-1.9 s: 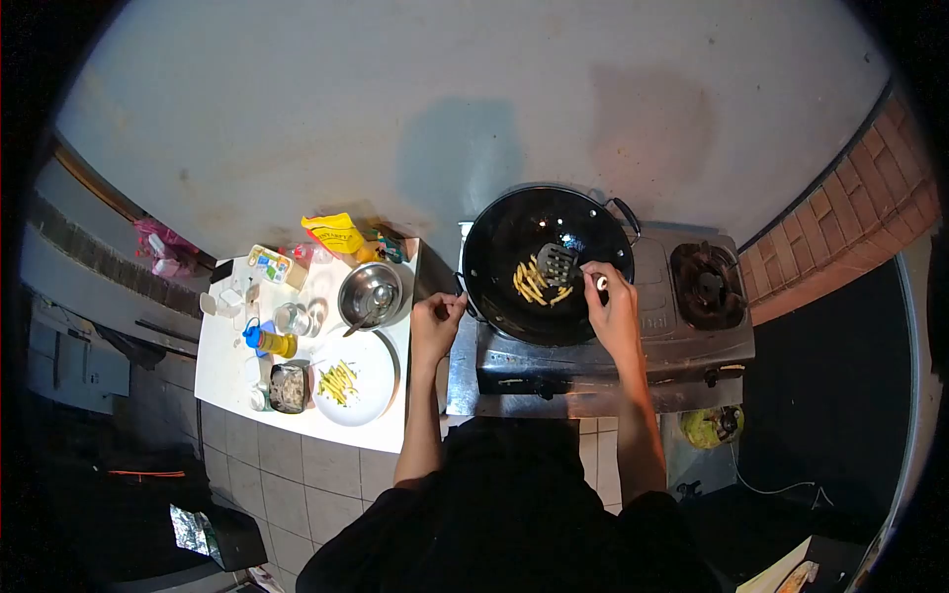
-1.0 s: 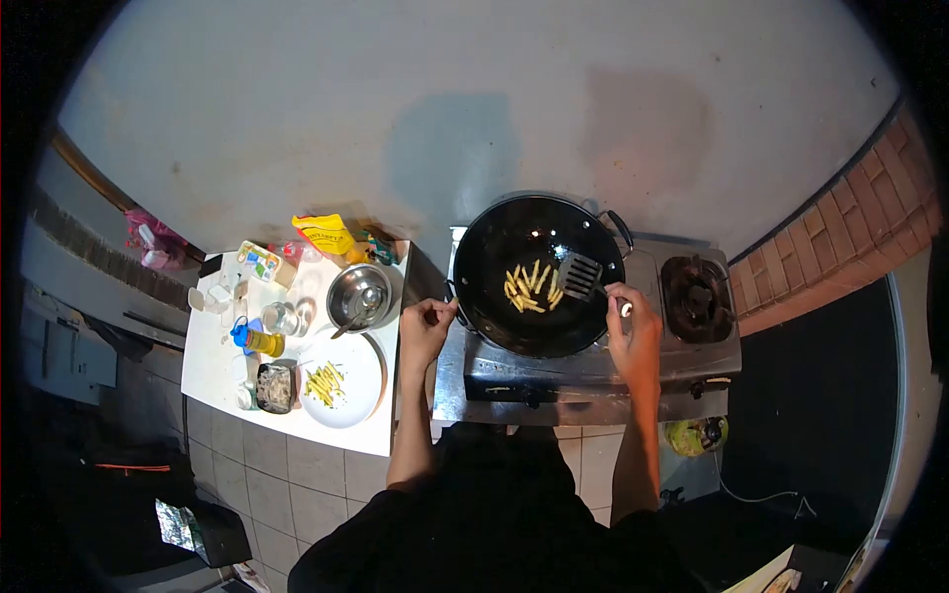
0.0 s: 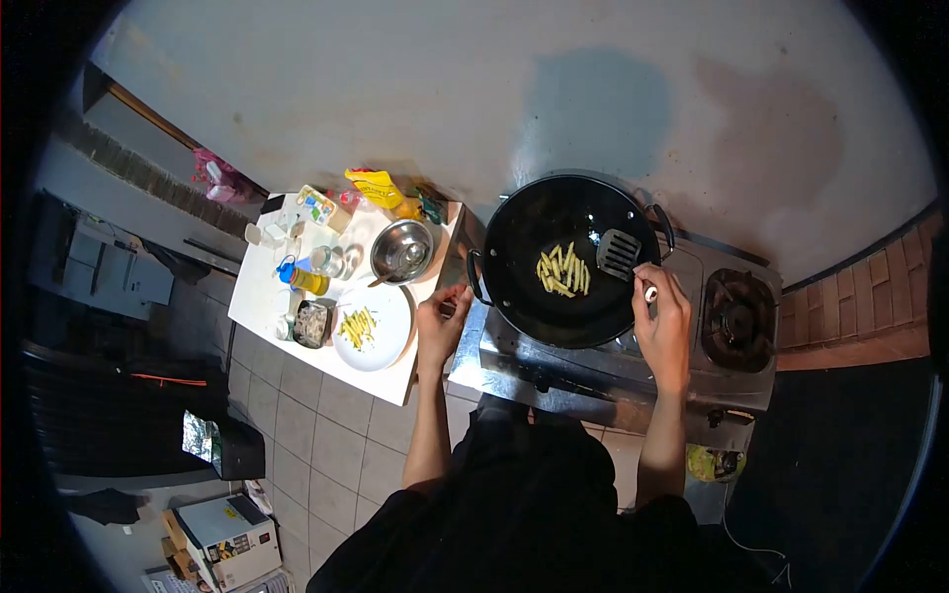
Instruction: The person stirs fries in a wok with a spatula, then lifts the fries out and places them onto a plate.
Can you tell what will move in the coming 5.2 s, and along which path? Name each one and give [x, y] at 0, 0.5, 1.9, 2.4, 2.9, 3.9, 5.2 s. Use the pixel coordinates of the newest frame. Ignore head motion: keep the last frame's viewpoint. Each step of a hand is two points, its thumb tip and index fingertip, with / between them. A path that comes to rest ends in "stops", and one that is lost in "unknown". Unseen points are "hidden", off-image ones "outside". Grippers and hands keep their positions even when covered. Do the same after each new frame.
black slotted spatula: [626, 264] [616, 276] [600, 270] [628, 277] [619, 300] [609, 265] [593, 279]
right hand: [640, 281]/[644, 270] [627, 284]/[632, 276] [618, 271]/[622, 268] [641, 300]/[647, 291] [636, 292]/[643, 292] [622, 243]/[627, 243] [623, 271]/[624, 273]

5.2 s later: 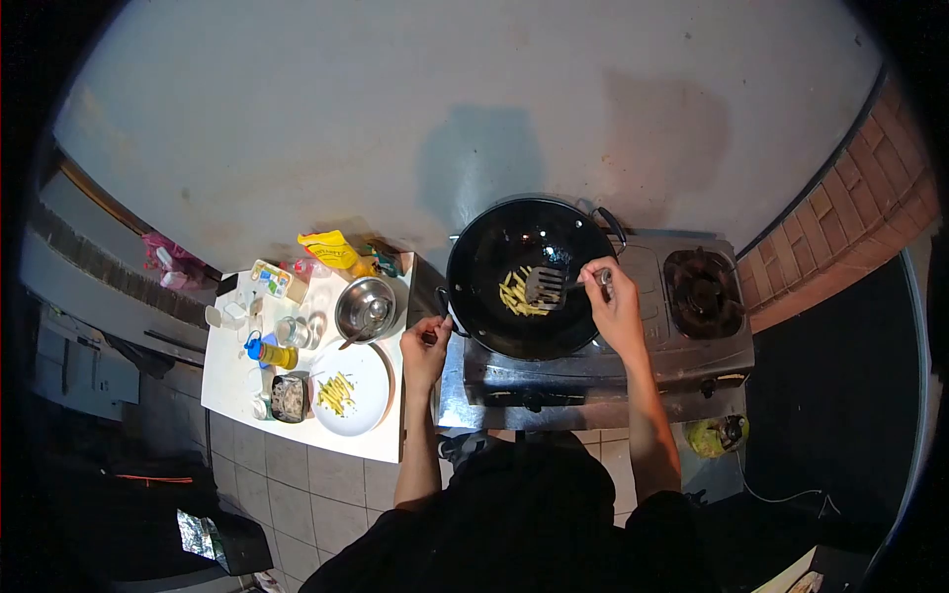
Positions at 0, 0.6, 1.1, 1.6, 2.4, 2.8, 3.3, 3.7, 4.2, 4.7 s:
black slotted spatula: [560, 285] [548, 285] [542, 284] [537, 288] [542, 286] [543, 279] [545, 287] [551, 279] [545, 286] [547, 286]
right hand: [586, 270]/[588, 271] [565, 276]/[570, 276] [559, 275]/[564, 274] [553, 280]/[558, 280] [559, 275]/[564, 274] [566, 273]/[569, 273] [564, 283]/[568, 282] [572, 276]/[576, 275] stops

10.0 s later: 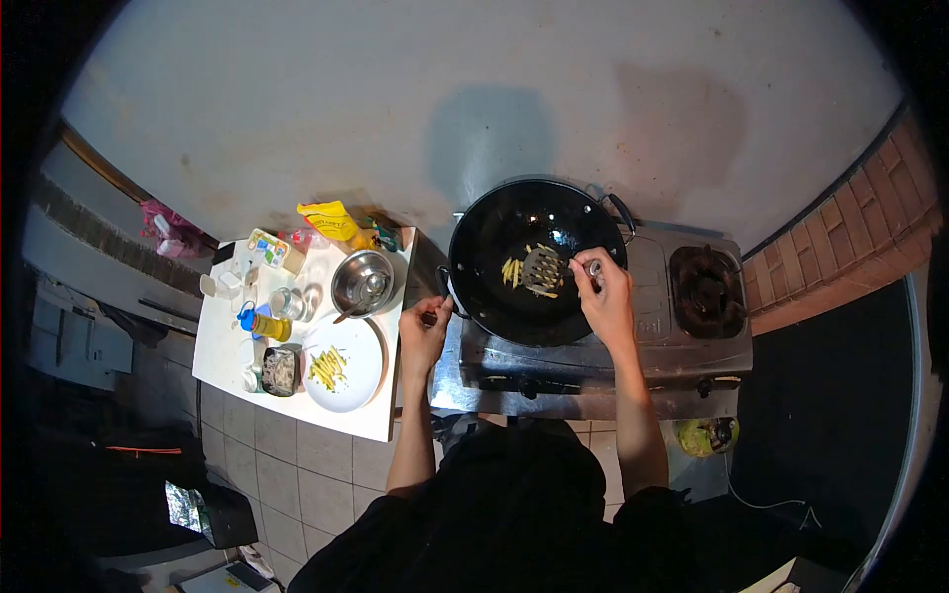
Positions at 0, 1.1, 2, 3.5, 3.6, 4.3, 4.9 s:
right hand: [576, 260]/[581, 263] [561, 254]/[568, 255] [565, 252]/[571, 255] [565, 246]/[572, 248] [567, 244]/[575, 246] [557, 244]/[565, 246] [557, 248]/[567, 250]

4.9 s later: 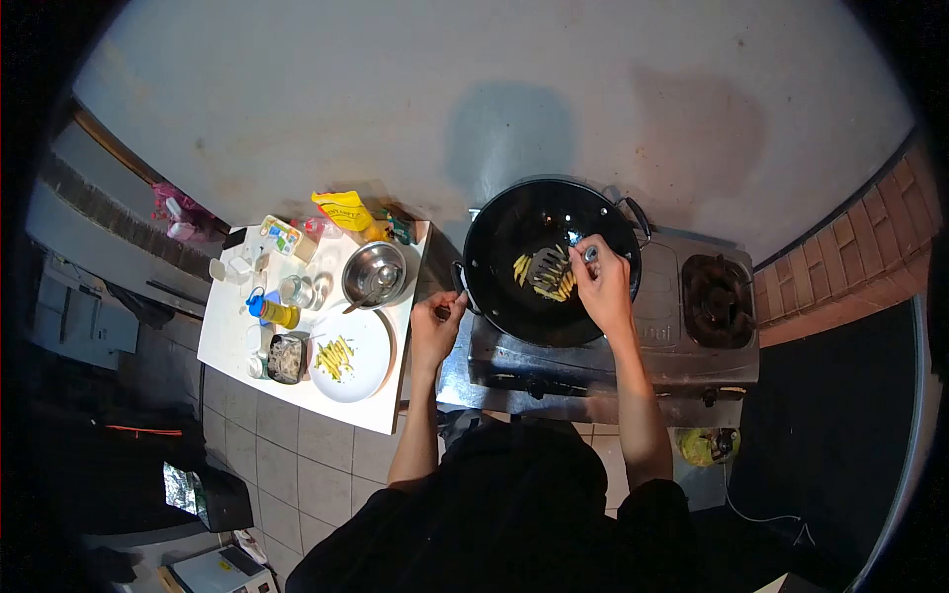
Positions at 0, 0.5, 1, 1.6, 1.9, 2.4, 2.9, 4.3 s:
black slotted spatula: [560, 265] [561, 270] [558, 269] [553, 268] [546, 262] [568, 261] [558, 267] [632, 266]
batch of fries: [546, 277] [544, 276] [543, 278] [543, 282] [540, 282] [542, 282] [540, 281] [572, 277]
right hand: [574, 250]/[583, 252] [575, 250]/[582, 251] [568, 249]/[578, 252] [562, 243]/[571, 249] [547, 239]/[559, 242] [582, 242]/[592, 244] [567, 247]/[576, 248] [641, 256]/[649, 257]

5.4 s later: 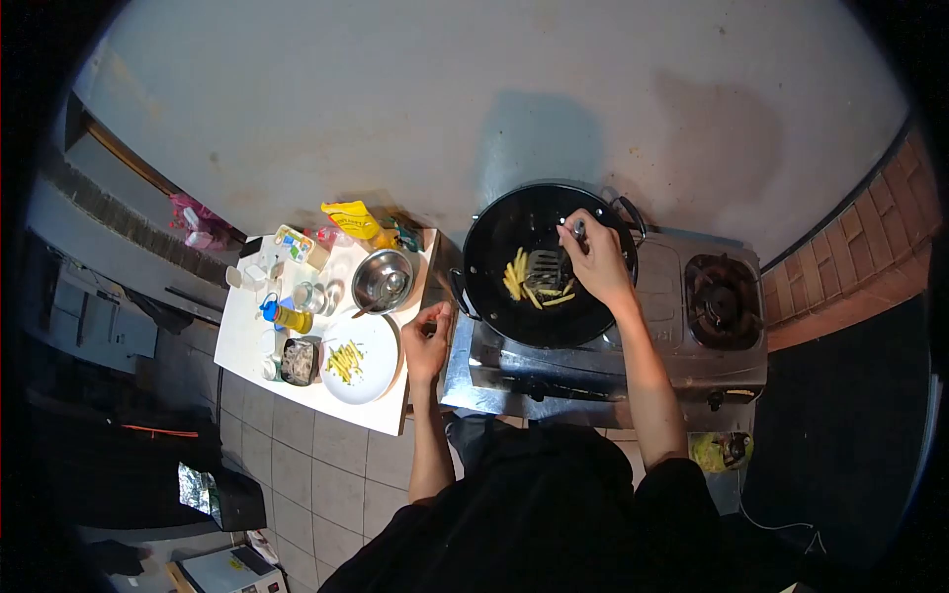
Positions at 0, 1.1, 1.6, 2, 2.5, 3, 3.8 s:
black slotted spatula: [553, 259] [564, 258] [565, 249] [553, 252] [549, 255] [557, 254] [561, 278]
batch of fries: [531, 282] [518, 276] [512, 265] [516, 270] [507, 269] [505, 265] [532, 272]
right hand: [564, 224]/[574, 229] [581, 232]/[591, 237] [583, 226]/[592, 233] [572, 226]/[578, 230] [566, 225]/[574, 229] [580, 221]/[587, 228] [592, 251]/[595, 257]

